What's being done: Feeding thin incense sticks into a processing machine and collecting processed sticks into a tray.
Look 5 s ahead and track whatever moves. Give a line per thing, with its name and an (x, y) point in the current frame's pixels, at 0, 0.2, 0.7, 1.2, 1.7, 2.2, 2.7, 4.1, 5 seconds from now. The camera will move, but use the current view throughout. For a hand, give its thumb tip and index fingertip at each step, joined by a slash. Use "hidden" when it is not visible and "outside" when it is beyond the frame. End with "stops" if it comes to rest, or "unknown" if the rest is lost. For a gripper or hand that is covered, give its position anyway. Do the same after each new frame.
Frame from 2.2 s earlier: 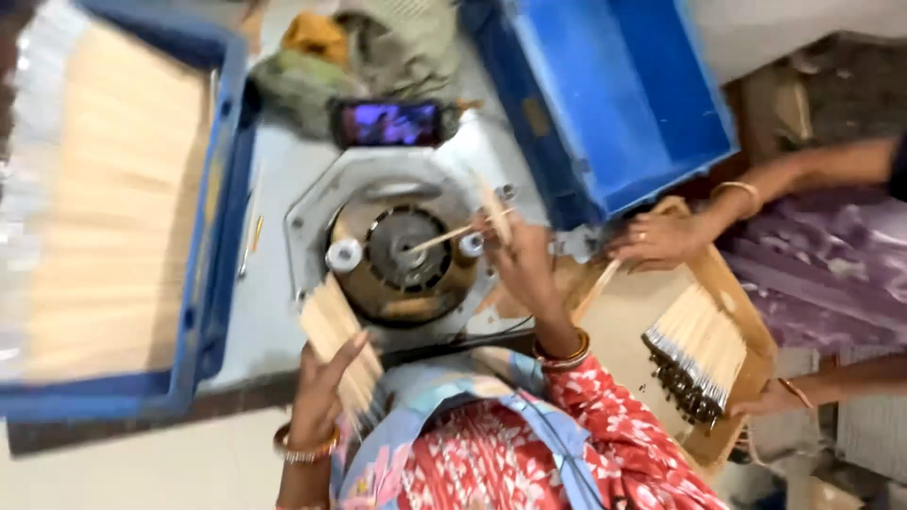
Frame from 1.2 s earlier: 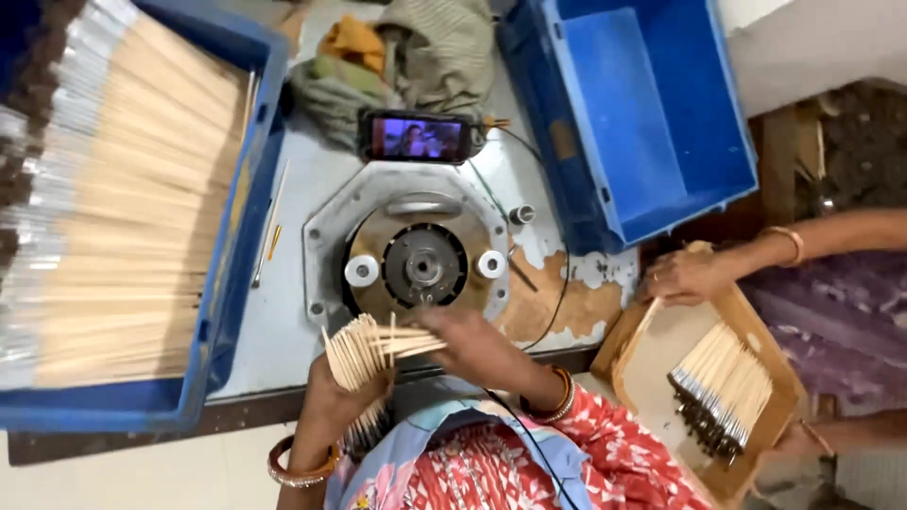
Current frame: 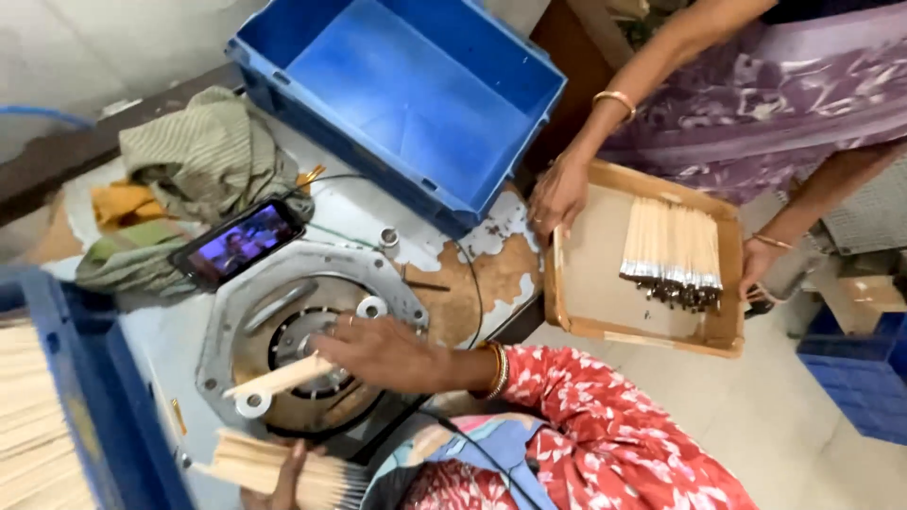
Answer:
large bundle of wooden-handled brushes: (304, 481) (302, 478) (314, 477) (314, 499) (307, 479) (306, 477) (324, 483) (312, 475) (304, 489)
small bundle of wooden-handled brushes: (291, 375) (288, 374) (321, 439) (312, 369) (371, 382) (320, 358) (314, 373) (343, 438) (381, 370)
right hand: (335, 378)/(317, 364) (336, 358)/(309, 345) (351, 434)/(333, 424) (340, 357)/(325, 349) (368, 402)/(351, 398) (340, 364)/(318, 358) (355, 357)/(327, 348) (364, 426)/(341, 420) (372, 399)/(362, 392)

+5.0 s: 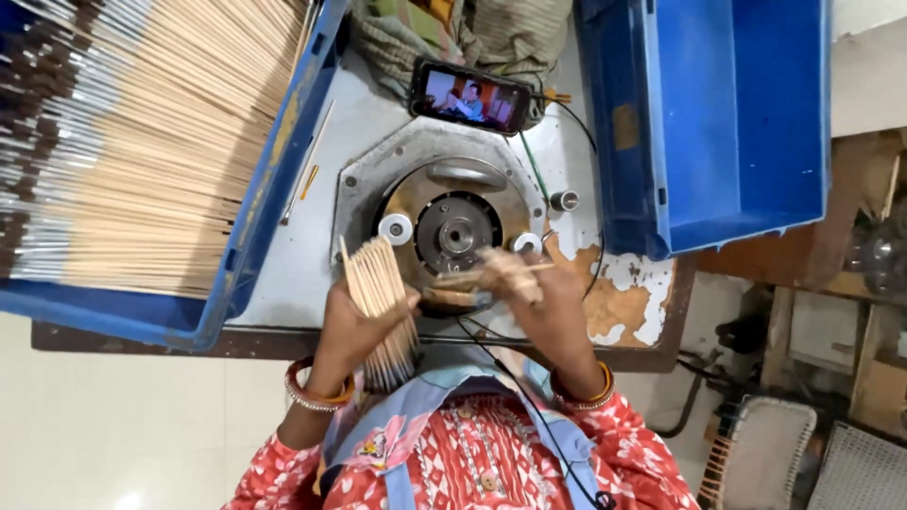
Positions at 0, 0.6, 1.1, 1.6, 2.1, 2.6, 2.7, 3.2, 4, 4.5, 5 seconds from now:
large bundle of wooden-handled brushes: (380, 305) (382, 307) (368, 312) (379, 305) (366, 309) (381, 312) (371, 304) (385, 307) (387, 304) (362, 315) (388, 311)
small bundle of wooden-handled brushes: (513, 276) (443, 284) (453, 228) (493, 275) (458, 233) (455, 229) (452, 224) (456, 286) (453, 287) (454, 228) (461, 226)
left hand: (417, 303)/(412, 276) (408, 310)/(402, 281) (383, 305)/(378, 289) (412, 311)/(407, 280) (388, 311)/(382, 294) (397, 292)/(394, 276) (384, 296)/(384, 277) (419, 311)/(413, 282) (416, 309)/(412, 278) (378, 304)/(375, 288) (406, 300)/(403, 283)
right hand: (484, 291)/(485, 278) (461, 280)/(465, 260) (475, 245)/(474, 215) (470, 293)/(467, 270) (470, 250)/(467, 227) (488, 245)/(484, 219) (478, 242)/(477, 214) (462, 297)/(456, 270) (458, 298)/(457, 275) (467, 242)/(469, 216) (494, 249)/(493, 224)

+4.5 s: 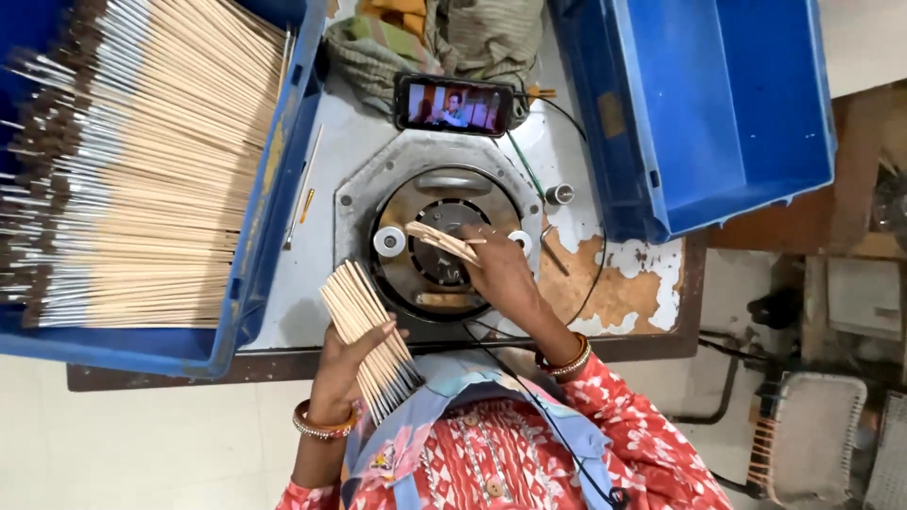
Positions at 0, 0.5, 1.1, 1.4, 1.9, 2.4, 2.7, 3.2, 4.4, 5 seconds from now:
large bundle of wooden-handled brushes: (370, 337) (394, 331) (403, 312) (381, 335) (396, 312) (376, 335) (390, 314) (377, 333) (399, 313) (377, 328)
small bundle of wooden-handled brushes: (448, 244) (454, 242) (433, 312) (441, 251) (427, 310) (442, 246) (422, 312) (442, 249) (431, 316) (456, 250)
left hand: (384, 325)/(380, 310) (409, 319)/(406, 302) (419, 322)/(415, 297) (396, 319)/(393, 304) (420, 329)/(416, 304) (387, 326)/(384, 310) (417, 330)/(412, 303) (389, 325)/(391, 313) (413, 328)/(407, 300) (399, 329)/(393, 316)
right hand: (463, 256)/(462, 231) (488, 260)/(484, 236) (460, 319)/(452, 303) (475, 256)/(471, 228) (450, 316)/(443, 293) (465, 261)/(463, 233) (446, 311)/(444, 287) (471, 267)/(463, 233) (453, 322)/(446, 304) (467, 274)/(462, 250)

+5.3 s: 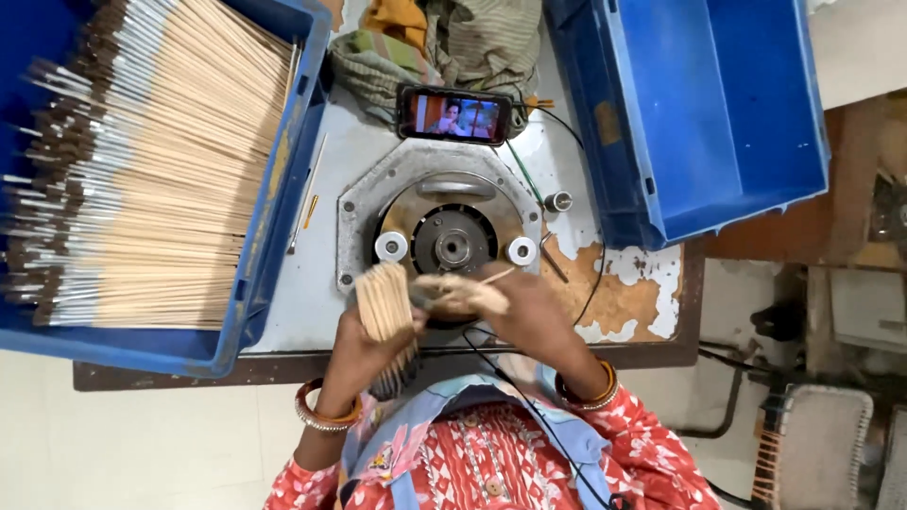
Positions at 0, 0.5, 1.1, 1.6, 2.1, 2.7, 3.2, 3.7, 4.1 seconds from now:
large bundle of wooden-handled brushes: (387, 320) (382, 322) (389, 323) (407, 319) (409, 317) (409, 320) (381, 324) (39, 232) hidden
small bundle of wooden-handled brushes: (471, 295) (458, 245) (459, 244) (483, 267) (479, 263) (472, 261) (691, 173) (695, 182) (695, 182)
blue plastic crate with a brown patch: (692, 105) (692, 105) (692, 105) (692, 105) (692, 105) (692, 105) (692, 105) (624, 104) (639, 105)
left hand: (420, 325)/(417, 301) (400, 320)/(395, 306) (411, 314)/(410, 300) (431, 326)/(425, 309) (444, 333)/(436, 311) (442, 334)/(430, 312) (405, 333)/(396, 306) (92, 206)/(17, 184) (176, 221)/(182, 160)
right hand: (474, 307)/(470, 285) (471, 260)/(467, 244) (486, 252)/(480, 228) (465, 287)/(475, 291) (455, 285)/(467, 281) (448, 286)/(460, 287) (699, 182)/(699, 171) (609, 183)/(649, 164) (626, 199)/(660, 196)

